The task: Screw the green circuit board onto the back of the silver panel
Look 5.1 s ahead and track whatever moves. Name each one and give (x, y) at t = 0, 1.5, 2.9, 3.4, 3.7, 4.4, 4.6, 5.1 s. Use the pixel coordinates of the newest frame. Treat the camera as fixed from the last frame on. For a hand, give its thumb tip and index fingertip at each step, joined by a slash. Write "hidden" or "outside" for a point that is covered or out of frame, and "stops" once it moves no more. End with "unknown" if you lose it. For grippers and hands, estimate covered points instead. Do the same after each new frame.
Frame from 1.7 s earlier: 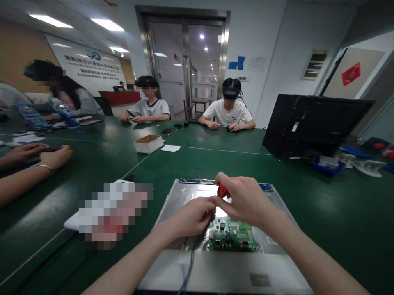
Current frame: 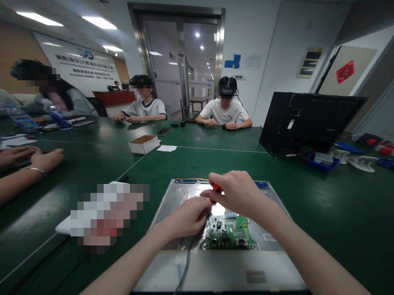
right hand: (205, 191)/(215, 190) (214, 196)/(213, 190) (214, 194)/(212, 187) (215, 197)/(211, 187) (212, 194)/(213, 191) (213, 195)/(213, 188) (209, 191)/(213, 187) (208, 192)/(214, 187)

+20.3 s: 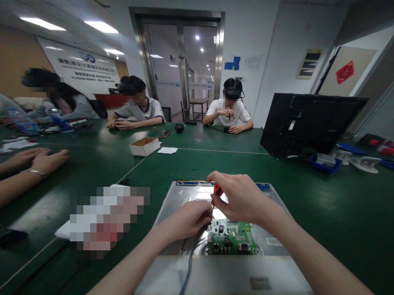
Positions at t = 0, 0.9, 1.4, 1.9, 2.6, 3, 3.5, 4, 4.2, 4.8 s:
orange and black screwdriver: (217, 191) (218, 190) (226, 184) (252, 195) (254, 194) (253, 195) (254, 195) (254, 192) (250, 183) (243, 199)
right hand: (217, 197)/(210, 188) (213, 194)/(211, 185) (220, 186)/(219, 177) (253, 194)/(257, 197) (256, 193)/(259, 197) (254, 194)/(258, 198) (255, 194)/(258, 199) (256, 191)/(260, 195) (253, 184)/(255, 189) (250, 191)/(251, 200)

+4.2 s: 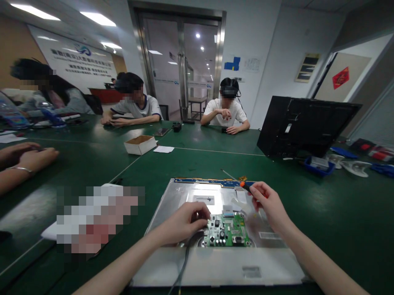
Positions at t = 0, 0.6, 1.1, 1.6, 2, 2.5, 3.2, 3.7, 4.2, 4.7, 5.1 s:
orange and black screwdriver: (246, 185) (238, 201) (236, 203) (236, 205) (235, 205) (235, 204) (233, 183) (235, 210) (223, 216) (221, 217) (217, 216)
left hand: (206, 222)/(208, 223) (206, 233)/(209, 237) (209, 235)/(207, 238) (206, 245)/(210, 246) (202, 245)/(206, 248) (204, 246)/(207, 249) stops
right hand: (248, 186)/(250, 191) (246, 194)/(246, 202) (242, 196)/(244, 204) (242, 197)/(242, 205) (241, 197)/(242, 206) (241, 198)/(241, 203) (244, 183)/(245, 180) (239, 205)/(243, 189) (226, 217)/(229, 197) (219, 222)/(222, 199) (217, 226)/(218, 200)

